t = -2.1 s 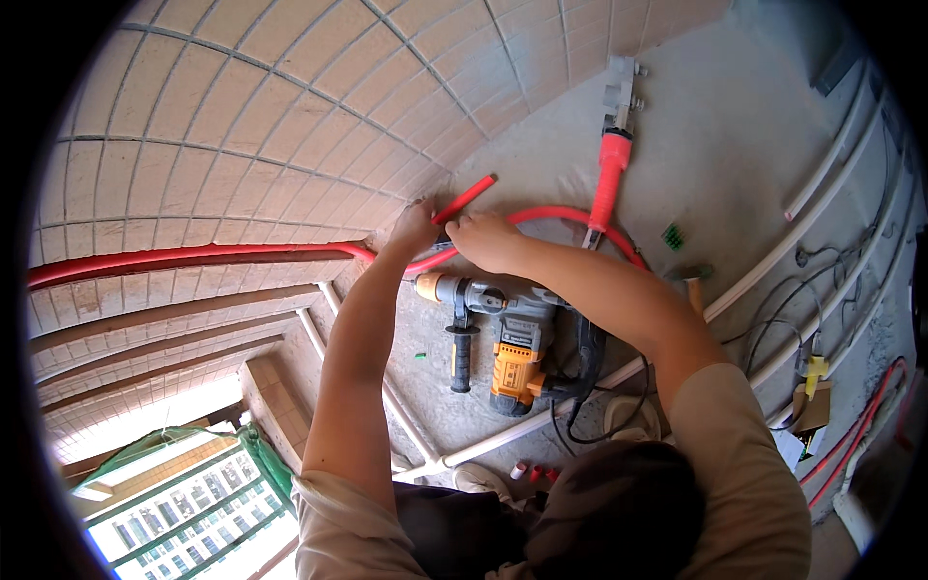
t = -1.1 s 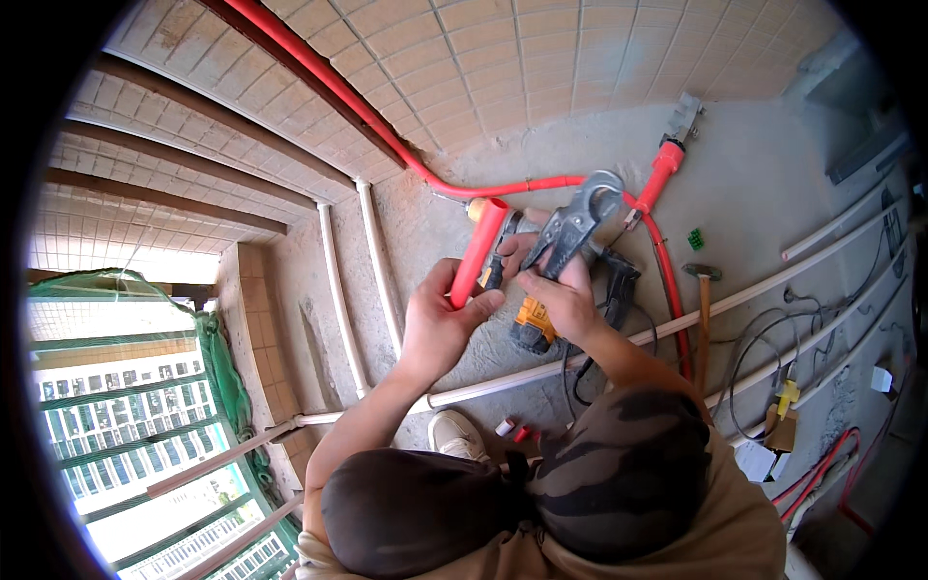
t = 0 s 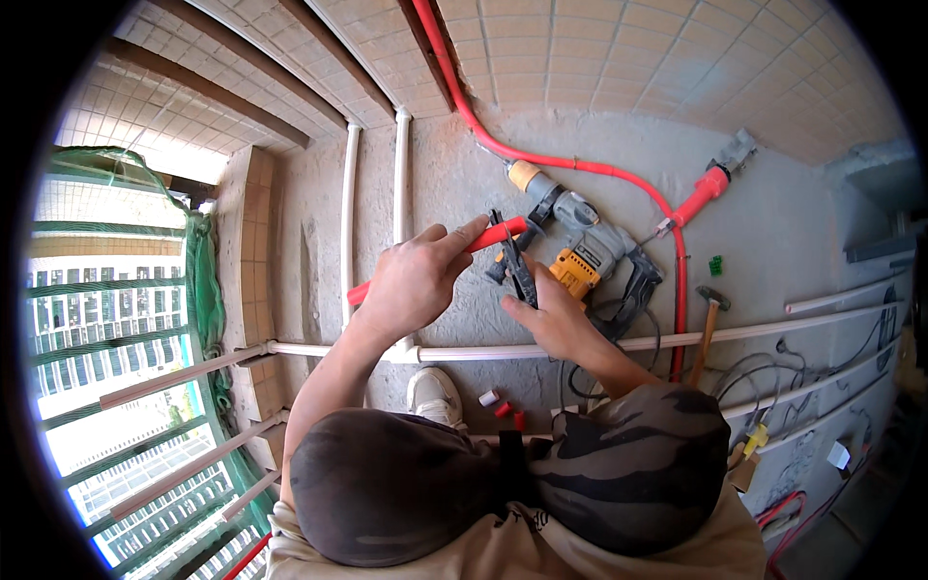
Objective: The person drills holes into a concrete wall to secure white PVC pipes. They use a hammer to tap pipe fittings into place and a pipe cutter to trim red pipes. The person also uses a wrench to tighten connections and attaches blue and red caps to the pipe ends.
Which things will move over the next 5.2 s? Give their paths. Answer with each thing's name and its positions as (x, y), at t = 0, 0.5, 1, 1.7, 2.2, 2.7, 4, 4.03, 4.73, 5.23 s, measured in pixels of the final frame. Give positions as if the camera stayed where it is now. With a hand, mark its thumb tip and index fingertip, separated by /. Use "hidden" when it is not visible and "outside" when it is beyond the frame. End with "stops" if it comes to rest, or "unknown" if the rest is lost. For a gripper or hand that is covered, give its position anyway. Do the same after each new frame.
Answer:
short red pipe: (438, 258) (390, 324) (381, 320) (395, 318) (398, 326) (402, 372) stops
dark metal pipe cutter: (515, 261) (453, 314) (448, 321) (452, 309) (457, 318) (486, 335) (497, 321) (497, 321) (488, 320) (517, 323)
small red pipe ring: hidden hidden hidden hidden hidden (474, 206) (458, 290) (458, 291) (458, 275) hidden
left hand: (464, 260)/(482, 221) (414, 316)/(418, 289) (407, 305)/(409, 292) (421, 302)/(419, 297) (428, 308)/(425, 312) (429, 355)/(420, 347) (446, 301)/(475, 251) (446, 302)/(476, 252) (462, 282)/(462, 257) (470, 280)/(463, 266)
right hand: (506, 301)/(516, 256) (448, 343)/(460, 330) (440, 343)/(458, 352) (451, 339)/(457, 314) (448, 344)/(465, 344) (481, 361)/(498, 367) (494, 354)/(507, 324) (494, 353)/(505, 325) (483, 353)/(503, 361) (505, 358)/(518, 369)

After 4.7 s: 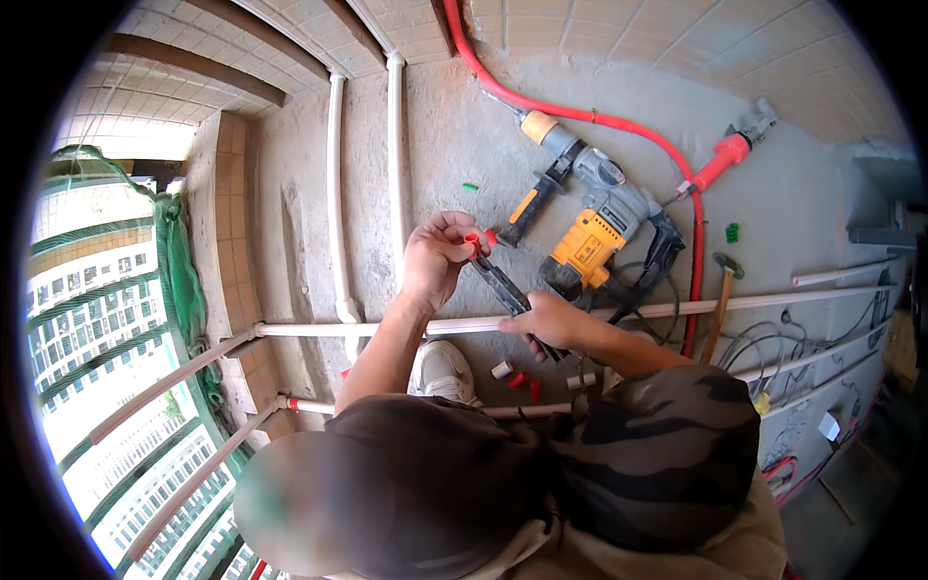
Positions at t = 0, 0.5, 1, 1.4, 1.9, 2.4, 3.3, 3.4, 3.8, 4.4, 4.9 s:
dark metal pipe cutter: (503, 287) (535, 290) (520, 300) (515, 300) (515, 303) (449, 257) (459, 252) (454, 264) stops
small red pipe ring: (490, 235) (490, 235) (472, 243) (485, 266) (492, 271) (410, 212) (390, 241) (415, 263) (468, 282) (509, 277) (438, 220)
left hand: (474, 247)/(474, 219) (479, 242)/(470, 227) (476, 260)/(476, 230) (479, 280)/(491, 260) (488, 289)/(499, 265) (410, 215)/(408, 209) (374, 240)/(377, 246) (401, 259)/(398, 262) (452, 274)/(451, 280) (511, 300)/(483, 294) (443, 248)/(416, 219)
right hand: (500, 326)/(520, 332) (524, 329)/(537, 341) (517, 338)/(525, 330) (522, 343)/(525, 315) (513, 343)/(525, 328) (453, 309)/(472, 304) (449, 283)/(482, 229) (455, 274)/(458, 229) (482, 282)/(468, 262) (522, 269)/(516, 270) (454, 207)/(442, 204)

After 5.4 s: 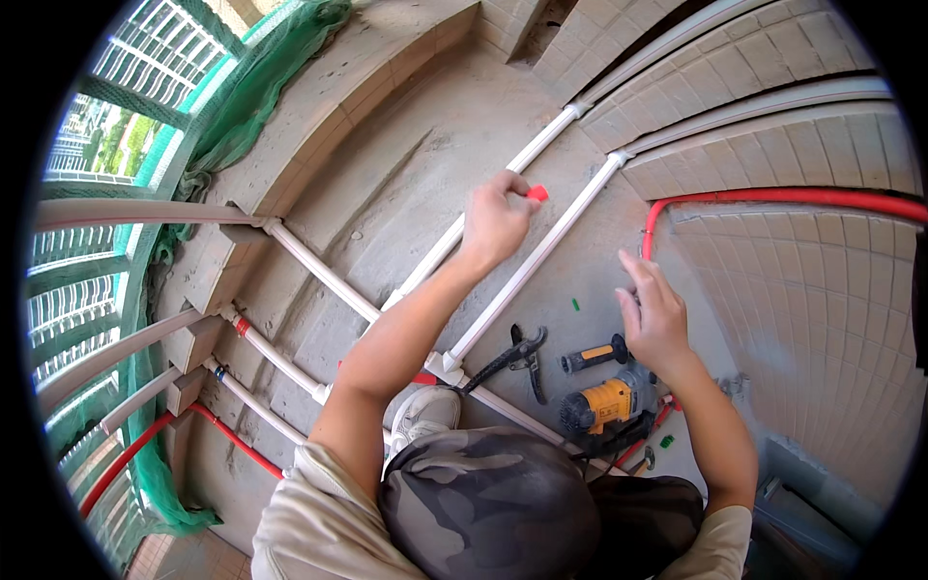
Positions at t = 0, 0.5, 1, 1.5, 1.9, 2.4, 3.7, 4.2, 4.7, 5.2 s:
small red pipe ring: (536, 194) (553, 131) (566, 130) (565, 131) hidden hidden (563, 130) stops
left hand: (540, 205)/(530, 197) (544, 142)/(542, 130) (549, 136)/(548, 131) (545, 130)/(535, 118) (532, 107)/(513, 100) (543, 129)/(533, 117) (447, 376)/(438, 362) (380, 480)/(370, 475) (433, 516)/(417, 500) (420, 497)/(425, 483)
right hand: (627, 296)/(625, 267) (633, 451)/(635, 443) (612, 464)/(615, 457) (603, 478)/(606, 471) (556, 538)/(565, 529) (505, 541)/(500, 538) (416, 551)/(422, 551) (625, 485)/(628, 481) (561, 447)/(553, 441) (562, 476)/(562, 464)

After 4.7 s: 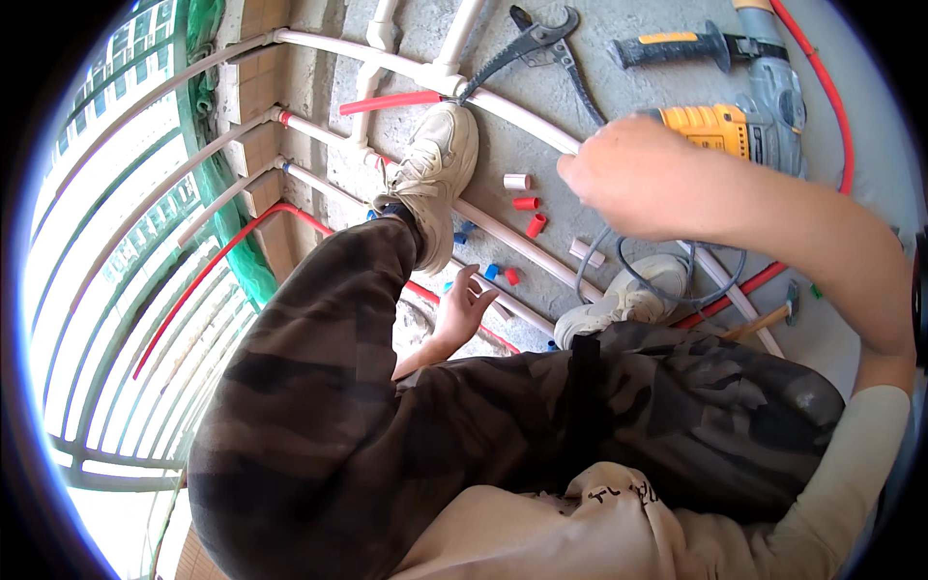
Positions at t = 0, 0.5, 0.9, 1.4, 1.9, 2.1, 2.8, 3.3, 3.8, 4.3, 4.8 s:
small blue pipe ring: (492, 271) (496, 271) (266, 206) outside outside outside outside hidden hidden hidden hidden
left hand: (489, 293)/(476, 270) (482, 267)/(487, 249) (283, 198)/(291, 174) outside outside outside outside unknown
right hand: (616, 194)/(608, 184) (635, 261)/(642, 242) (534, 184)/(517, 126) (562, 9)/outside outside outside outside unknown

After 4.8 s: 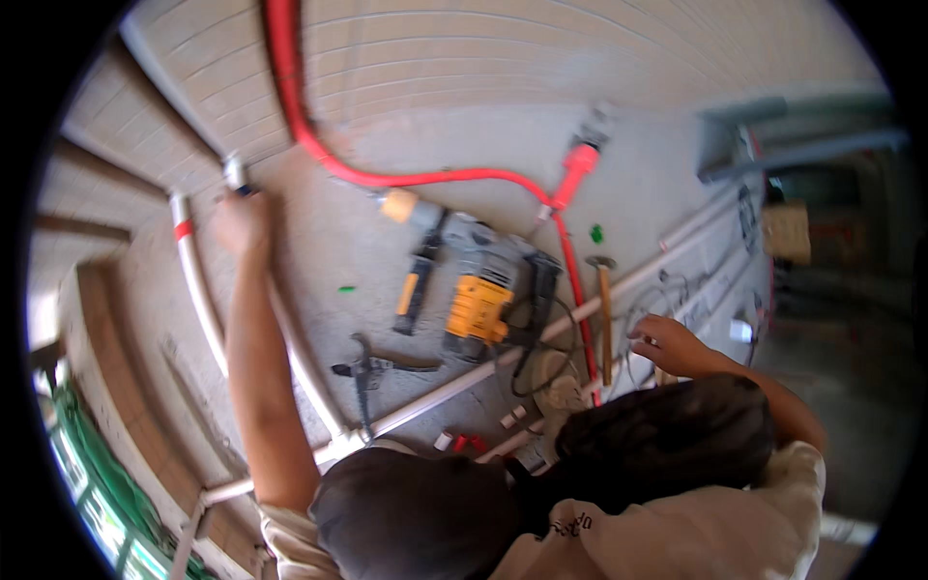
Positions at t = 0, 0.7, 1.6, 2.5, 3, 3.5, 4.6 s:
left hand: (245, 196)/(235, 201) (298, 384)/(283, 392) (365, 371)/(344, 362) (364, 443)/(339, 443) (390, 432)/(370, 428) (380, 430)/(360, 421) (532, 322)/(520, 295)
right hand: (635, 351)/(633, 340) (604, 327)/(603, 323) (642, 396)/(641, 395) (632, 388)/(629, 390) (632, 390)/(629, 394) (643, 379)/(639, 386) (556, 295)/(547, 295)

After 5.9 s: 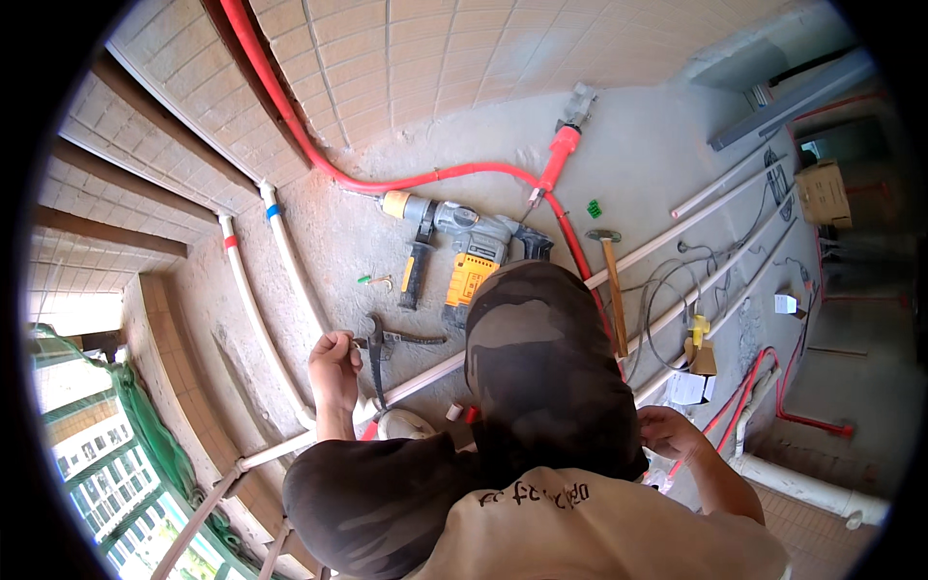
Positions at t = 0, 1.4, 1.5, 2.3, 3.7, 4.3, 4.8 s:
black smartphone: hidden (498, 536) (500, 536) (522, 542) hidden hidden hidden
left hand: (342, 335)/(347, 335) (489, 574)/(488, 568) (490, 575)/(488, 570) (502, 571)/(492, 564) (431, 572)/(424, 555) (279, 417)/(282, 400) (266, 315)/(266, 308)
right hand: (644, 430)/(630, 422) (548, 460)/(543, 465) (547, 463)/(540, 467) (551, 504)/(542, 504) (527, 281)/(486, 253) (405, 387)/(405, 367) (549, 411)/(557, 406)

